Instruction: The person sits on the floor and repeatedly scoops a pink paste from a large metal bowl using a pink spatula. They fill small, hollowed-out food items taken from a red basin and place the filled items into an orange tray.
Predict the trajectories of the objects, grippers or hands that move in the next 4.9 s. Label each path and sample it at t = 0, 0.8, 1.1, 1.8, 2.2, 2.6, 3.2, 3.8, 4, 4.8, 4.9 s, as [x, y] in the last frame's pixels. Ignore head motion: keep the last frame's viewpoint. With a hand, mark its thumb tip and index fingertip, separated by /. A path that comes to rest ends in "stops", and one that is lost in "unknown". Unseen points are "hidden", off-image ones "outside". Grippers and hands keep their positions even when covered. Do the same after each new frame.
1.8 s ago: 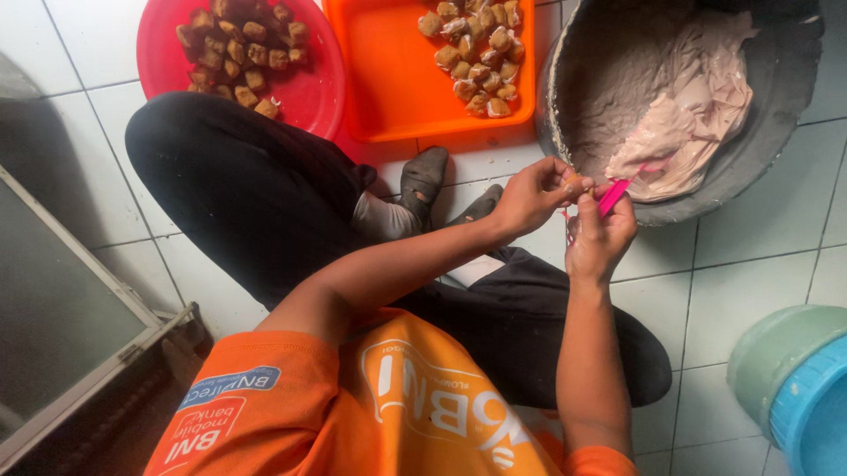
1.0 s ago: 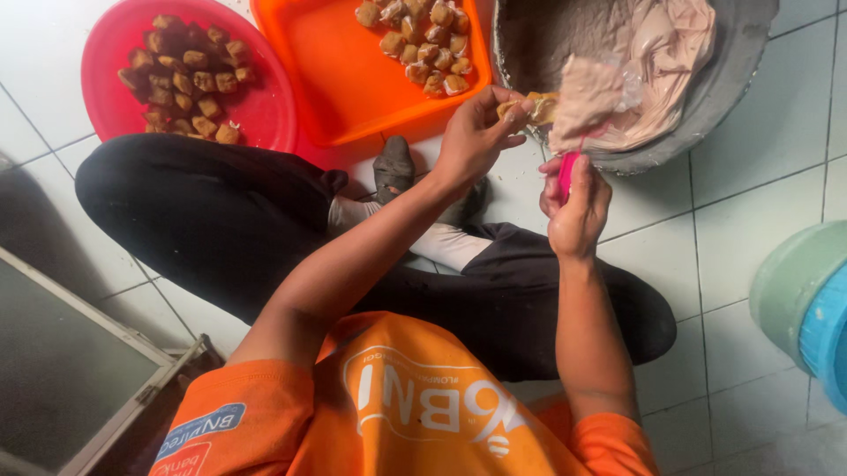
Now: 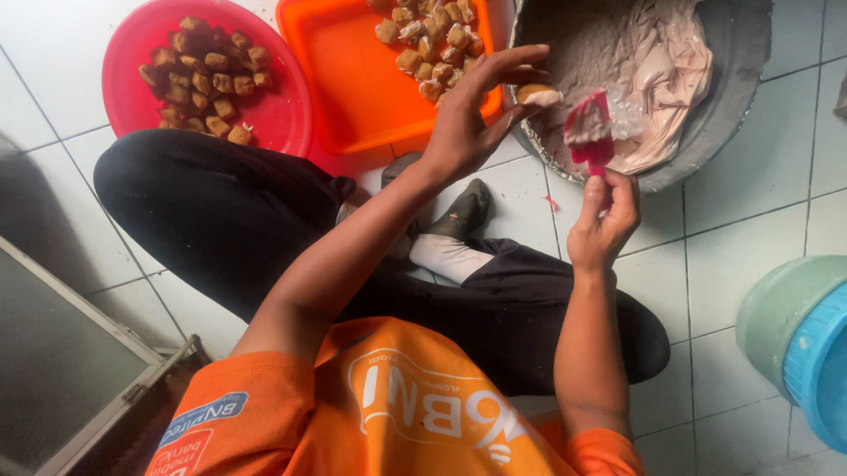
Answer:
pink spatula: [592, 139] [613, 148] [595, 124] [560, 137] [579, 153] [613, 172] [601, 176] [594, 158] [603, 152] [537, 146] [569, 145]
fried tofu puff: [537, 97] [408, 97] [399, 96] stops
fried tofu puff: hidden hidden hidden [240, 92] [377, 132] [574, 189] [539, 151] [549, 137] [563, 149] [528, 81] [492, 65]
left hand: [537, 112]/[544, 47] [416, 86]/[382, 64] [259, 71]/[222, 76] [230, 78]/[227, 79] [391, 46]/[381, 19] [574, 203]/[588, 175] [534, 148]/[535, 147] [544, 135]/[573, 110] [553, 164]/[574, 102] [526, 109]/[534, 81] [491, 85]/[499, 64]
right hand: [592, 173]/[592, 169] [601, 173]/[588, 169] [600, 163]/[596, 157] [575, 157]/[565, 144] [577, 168]/[569, 172] [593, 182]/[593, 181] [583, 188]/[571, 188] [597, 181]/[598, 175] [604, 182]/[606, 175] [552, 183]/[540, 180] [570, 179]/[553, 177]

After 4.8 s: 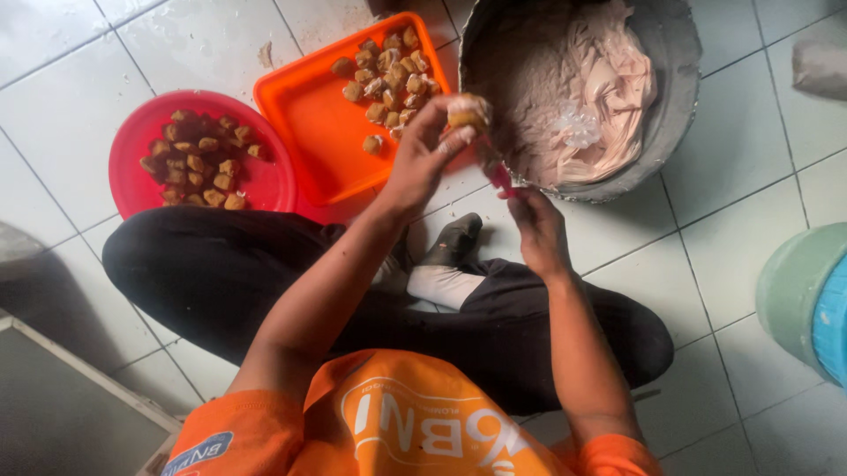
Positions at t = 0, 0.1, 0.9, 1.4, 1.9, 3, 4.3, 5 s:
pink spatula: [495, 168] [525, 162] [504, 138] [536, 143] [573, 169] [571, 190] [592, 204] [571, 189]
fried tofu puff: [466, 114] [438, 105] hidden hidden hidden hidden hidden hidden
fried tofu puff: hidden hidden hidden [254, 153] [247, 136] [534, 183] [537, 175] [542, 171]
left hand: [469, 138]/[473, 113] [440, 123]/[445, 104] [235, 139]/[216, 145] [263, 146]/[224, 155] [248, 120]/[230, 134] [534, 180]/[539, 168] [530, 182]/[528, 180] [533, 192]/[528, 154]
right hand: [515, 200]/[505, 198] [533, 193]/[518, 193] [519, 152]/[515, 148] [547, 163]/[540, 161] [572, 181]/[568, 172] [532, 205]/[552, 196] [573, 210]/[560, 213] [570, 209]/[572, 207]

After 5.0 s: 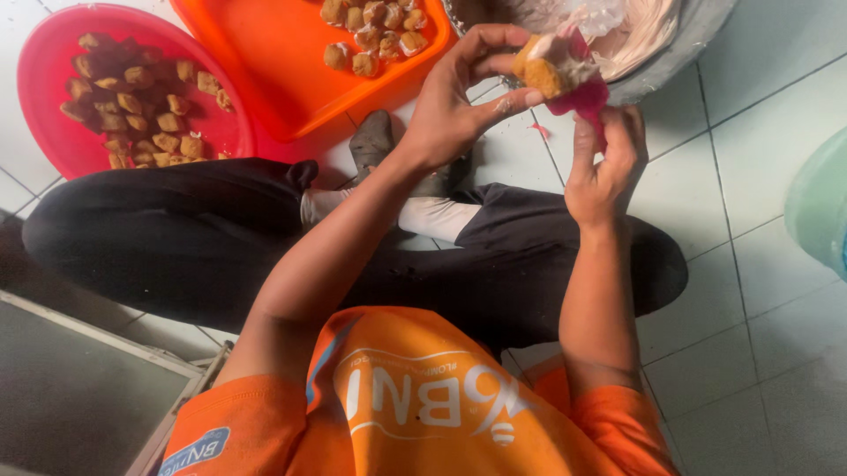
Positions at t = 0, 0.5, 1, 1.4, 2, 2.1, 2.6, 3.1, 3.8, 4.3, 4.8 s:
pink spatula: [584, 90] [615, 75] [574, 46] [533, 72] [596, 69] [609, 57] [582, 85] [586, 85] [596, 95] [583, 109] [577, 91]
fried tofu puff: [544, 69] [352, 62] hidden hidden hidden hidden hidden hidden hidden hidden hidden
fried tofu puff: hidden hidden hidden hidden [137, 77] [87, 40] [541, 113] [544, 110] [534, 113] [521, 117] [511, 127]
left hand: [532, 100]/[525, 45] [364, 58]/[350, 54] [186, 49]/[158, 54] [220, 85]/[168, 103] [119, 64]/[105, 63] [77, 15]/[64, 12] [527, 130]/[534, 104] [540, 133]/[535, 89] [514, 110]/[535, 103] [521, 136]/[516, 113] [505, 128]/[515, 119]
right hand: [581, 118]/[583, 115] [614, 108]/[587, 125] [576, 72]/[572, 60] [550, 80]/[532, 70] [597, 85]/[593, 65] [604, 67]/[598, 67] [561, 100]/[558, 90] [558, 104]/[558, 94] [557, 121]/[558, 108] [534, 127]/[543, 112] [539, 131]/[542, 116]

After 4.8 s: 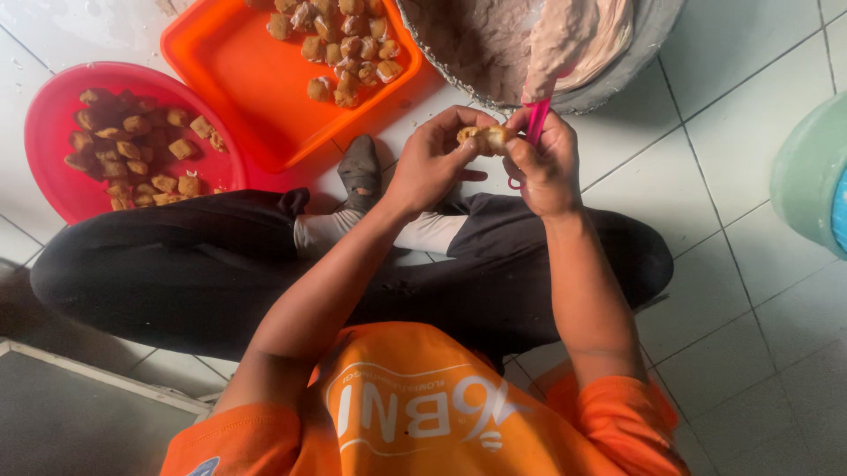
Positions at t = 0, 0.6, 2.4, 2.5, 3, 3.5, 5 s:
pink spatula: [543, 99] [510, 84] [512, 66] [516, 77] [549, 80] [555, 94] [531, 65]
fried tofu puff: [486, 139] [473, 66] [304, 126] stops
fried tofu puff: hidden hidden hidden hidden hidden [521, 114] [504, 45]
left hand: [480, 140]/[488, 131] [472, 87]/[466, 63] [206, 125]/[185, 140] [214, 123]/[184, 132] [145, 71]/[133, 68] [516, 99]/[509, 80] [502, 67]/[497, 50]
right hand: [511, 139]/[514, 125] [522, 113]/[500, 114] [526, 64]/[518, 60] [526, 76]/[519, 73] [549, 90]/[546, 96] [510, 120]/[522, 101] [547, 101]/[529, 103]

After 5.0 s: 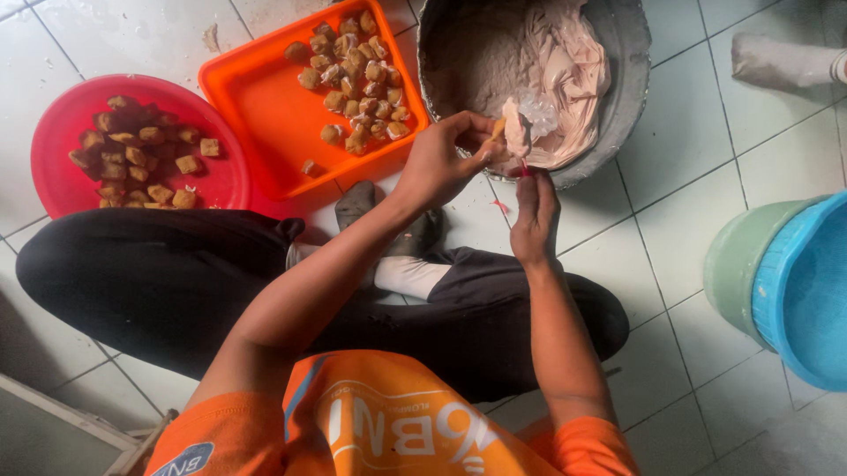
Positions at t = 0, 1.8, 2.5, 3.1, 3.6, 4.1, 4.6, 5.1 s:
pink spatula: [519, 149] [529, 133] [488, 139] [502, 153] [529, 161] [537, 170] [550, 167] [552, 167]
fried tofu puff: [500, 131] [330, 161] stops
fried tofu puff: [209, 147] [209, 147] [222, 149] [449, 150] [493, 179] [484, 177] [494, 187] [491, 158]
left hand: [497, 146]/[494, 133] [267, 95]/[231, 96] [223, 134]/[205, 141] [462, 171]/[453, 148] [485, 180]/[477, 175] [481, 176]/[464, 175] [485, 187]/[494, 170] [477, 168]/[471, 161]
right hand: [529, 178]/[514, 178] [530, 165]/[528, 151] [506, 152]/[497, 140] [476, 175]/[483, 174] [499, 182]/[502, 175] [494, 188]/[507, 176] [513, 189]/[523, 174] [542, 183]/[521, 183]

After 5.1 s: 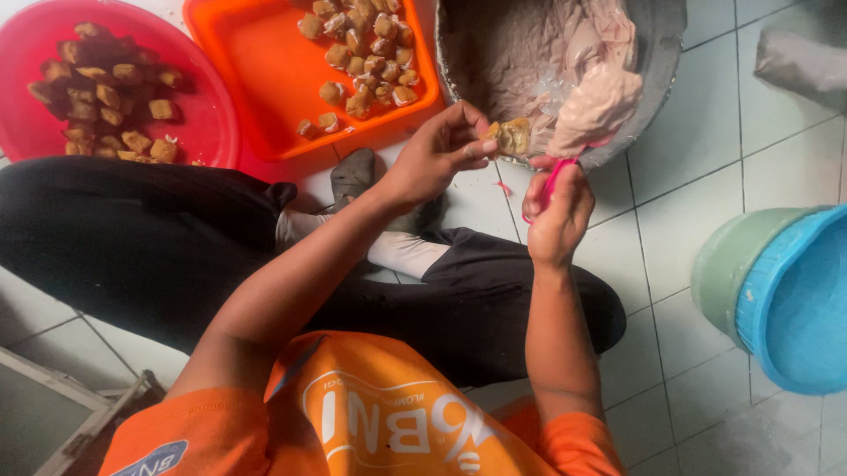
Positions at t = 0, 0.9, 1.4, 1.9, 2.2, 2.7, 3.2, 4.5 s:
pink spatula: [572, 152] [555, 149] [558, 134] [521, 125] [509, 138] [542, 129] [531, 158] [536, 141]
fried tofu puff: [510, 136] [494, 120] [345, 128] hidden hidden hidden hidden hidden
fried tofu puff: hidden hidden hidden hidden hidden hidden [501, 161] [489, 114]
left hand: [492, 146]/[485, 137] [500, 142]/[507, 103] [360, 128]/[346, 120] [160, 73]/[132, 63] [189, 99]/[115, 89] [145, 44]/[127, 34] [492, 160]/[492, 160] [489, 144]/[493, 98]
right hand: [559, 168]/[536, 166] [556, 174]/[564, 166] [567, 168]/[550, 167] [533, 142]/[530, 137] [518, 139]/[515, 134] [541, 142]/[537, 135] [494, 168]/[509, 164] [535, 163]/[542, 161]

